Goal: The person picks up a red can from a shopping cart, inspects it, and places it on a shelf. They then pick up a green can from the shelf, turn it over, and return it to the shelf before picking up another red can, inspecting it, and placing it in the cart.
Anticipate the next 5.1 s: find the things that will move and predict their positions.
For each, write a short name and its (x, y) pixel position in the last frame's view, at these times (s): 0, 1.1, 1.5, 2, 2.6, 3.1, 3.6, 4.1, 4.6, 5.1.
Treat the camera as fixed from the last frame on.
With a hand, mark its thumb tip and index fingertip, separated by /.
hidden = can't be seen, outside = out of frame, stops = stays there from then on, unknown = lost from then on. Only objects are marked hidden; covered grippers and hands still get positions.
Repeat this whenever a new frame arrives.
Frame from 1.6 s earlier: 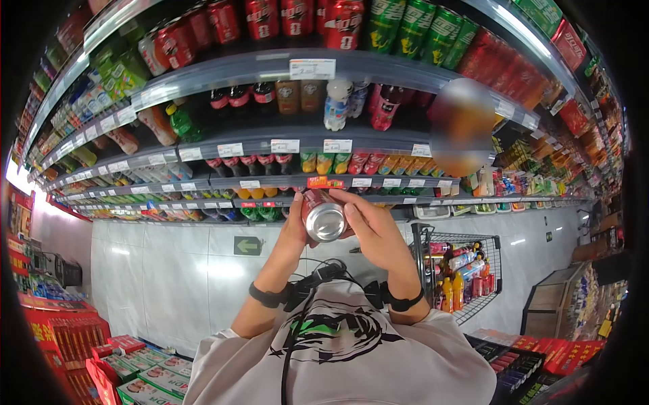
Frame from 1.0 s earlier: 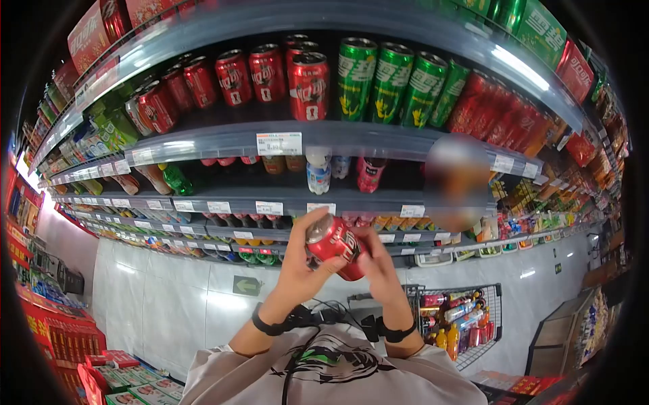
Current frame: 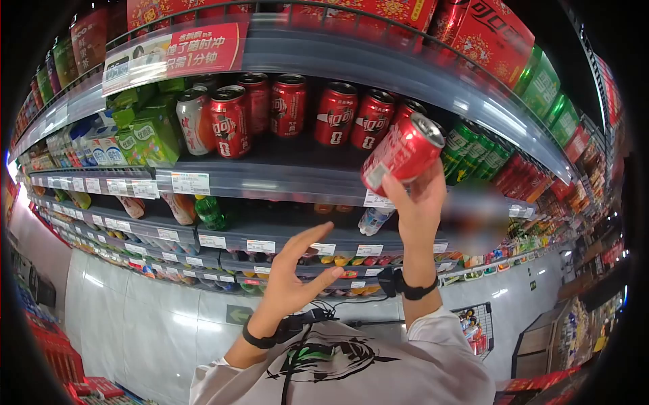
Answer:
red Coca-Cola can: (403, 155) (370, 138) stops
red Coca-Cola can: hidden hidden hidden hidden hidden hidden hidden hidden (473, 347) (473, 360)
metal shopping cart with drinks: (474, 329) (474, 329) (474, 329) (474, 329) (465, 352) (461, 350) stops
left hand: (340, 274)/(325, 224) (353, 309)/(354, 262) (389, 356)/(397, 319) outside/(436, 395) (437, 398)/(437, 386) (433, 386)/(436, 372) (430, 381)/(432, 371) (432, 382)/(435, 372) (438, 380)/(434, 370) (437, 379)/(435, 371)
right hand: (383, 180)/(415, 143) (378, 180)/(415, 164) (392, 246)/(409, 237) (446, 345)/(453, 344) outside/(438, 404) (435, 400)/(437, 397) (451, 399)/(452, 391) (480, 364)/(482, 362) (469, 353)/(475, 352) (473, 365)/(476, 360)

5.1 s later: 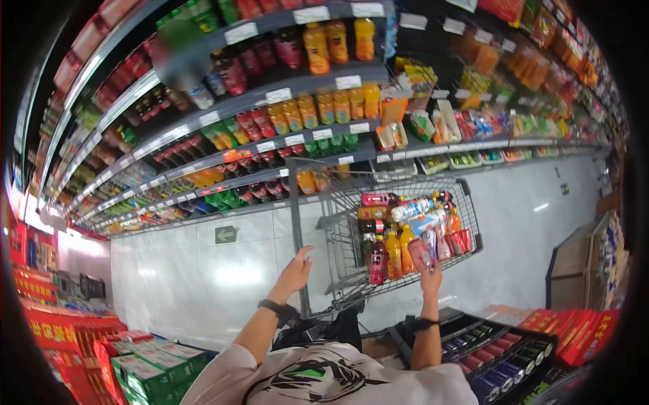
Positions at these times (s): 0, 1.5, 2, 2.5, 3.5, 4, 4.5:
red Coca-Cola can: (421, 255) (147, 261) (169, 206) (137, 202) (128, 164) (138, 150) (126, 143)
metal shopping cart with drinks: (390, 235) (386, 222) stops
left hand: (310, 259)/(311, 248) (144, 277)/(133, 249) (163, 215)/(161, 187) (132, 210)/(131, 183) (121, 172)/(121, 154) (120, 148)/(125, 132) (108, 141)/(113, 130)
right hand: (418, 263)/(429, 257) (130, 286)/(122, 252) (142, 218)/(147, 185) (115, 212)/(114, 185) (113, 170)/(116, 148) (140, 133)/(136, 151) (114, 153)/(126, 134)

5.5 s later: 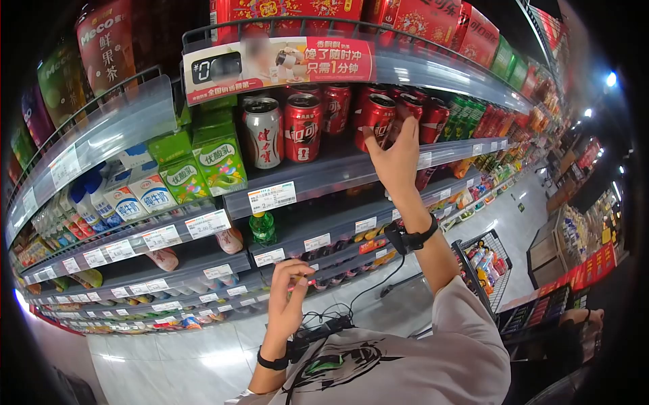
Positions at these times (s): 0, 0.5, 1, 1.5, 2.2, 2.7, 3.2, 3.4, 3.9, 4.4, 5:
metal shopping cart with drinks: (484, 265) (484, 265) (484, 265) (484, 265) (479, 271) (477, 271) (481, 273) (480, 272) (480, 272) (478, 274) (470, 283)
left hand: (305, 281)/(310, 273) (312, 284)/(319, 279) (351, 305)/(358, 302) (462, 346)/(464, 347) (448, 322)/(450, 321) (443, 238)/(447, 226) (460, 136)/(469, 119) (451, 132)/(459, 114) (447, 137)/(456, 117) (407, 257)/(413, 239) (375, 320)/(381, 309)
right hand: (364, 128)/(395, 107) (372, 126)/(399, 98) (414, 232)/(446, 194) (489, 352)/(496, 344) (477, 307)/(487, 301) (471, 291)/(478, 290) (471, 293)/(476, 293) (471, 293)/(476, 293) (470, 294)/(475, 293) (469, 298)/(473, 298) (457, 301)/(463, 302)

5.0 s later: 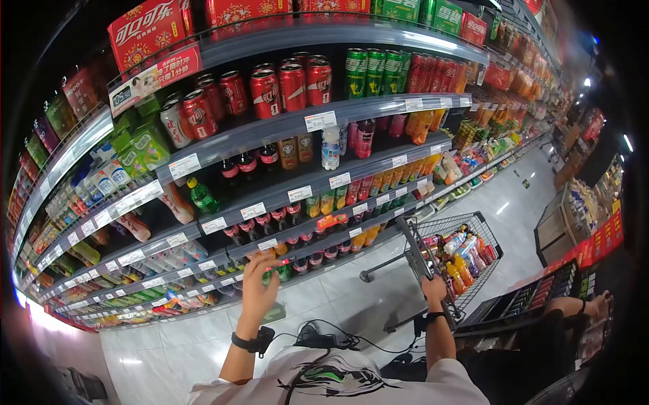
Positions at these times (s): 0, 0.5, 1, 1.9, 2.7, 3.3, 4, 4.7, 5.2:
red Coca-Cola can: hidden hidden hidden hidden hidden hidden (444, 346) (442, 323) (441, 321)
metal shopping cart with drinks: (454, 260) (441, 269) (438, 274) (418, 298) (398, 308) (397, 307) (379, 315) (373, 316) (379, 311)
left hand: (275, 274)/(278, 262) (293, 291)/(298, 283) (284, 264)/(290, 260) (351, 324)/(361, 315) (329, 337)/(333, 327) (327, 335)/(328, 323) (307, 344)/(300, 318) (300, 346)/(295, 318) (306, 343)/(298, 316)
right hand: (423, 277)/(432, 279) (411, 282)/(419, 284) (406, 304)/(412, 305) (359, 346)/(373, 339) (339, 399)/(354, 390) (331, 393)/(344, 389) (376, 387)/(388, 376) (427, 325)/(440, 323) (427, 321)/(437, 320)

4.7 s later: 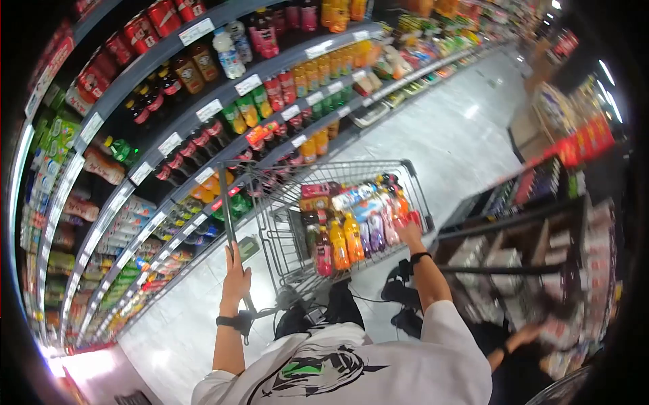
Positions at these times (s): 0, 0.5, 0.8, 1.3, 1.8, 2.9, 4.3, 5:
red Coca-Cola can: (408, 221) (409, 220) (395, 213) (287, 308) outside (84, 287) (83, 190) (65, 184)
left hand: (246, 272)/(230, 241) (249, 267)/(232, 238) (250, 266)/(231, 238) (245, 339)/(220, 310) outside/(163, 395) (118, 303)/(98, 263) (112, 218)/(108, 182) (92, 205)/(103, 180)
right hand: (393, 226)/(409, 223) (395, 222)/(407, 220) (391, 226)/(395, 217) (301, 289)/(305, 255) (175, 384)/(169, 369) (125, 260)/(129, 273) (133, 180)/(133, 197) (94, 204)/(105, 160)

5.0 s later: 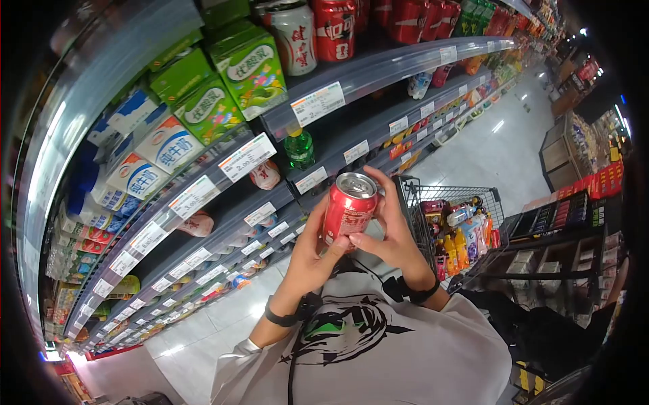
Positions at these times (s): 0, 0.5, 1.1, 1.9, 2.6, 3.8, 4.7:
red Coca-Cola can: (350, 210) (341, 222) (347, 220) (373, 17) (370, 12) hidden hidden
left hand: (348, 239)/(332, 195) (343, 263)/(312, 205) (358, 273)/(317, 209) (288, 253)/(295, 240) (281, 245)/(289, 235) (283, 264)/(291, 256) (432, 355)/(438, 353)
right hand: (352, 238)/(369, 169) (364, 215)/(350, 180) (340, 232)/(361, 159) (360, 19)/outside (375, 25)/outside (395, 82)/(391, 62) (476, 378)/(476, 371)

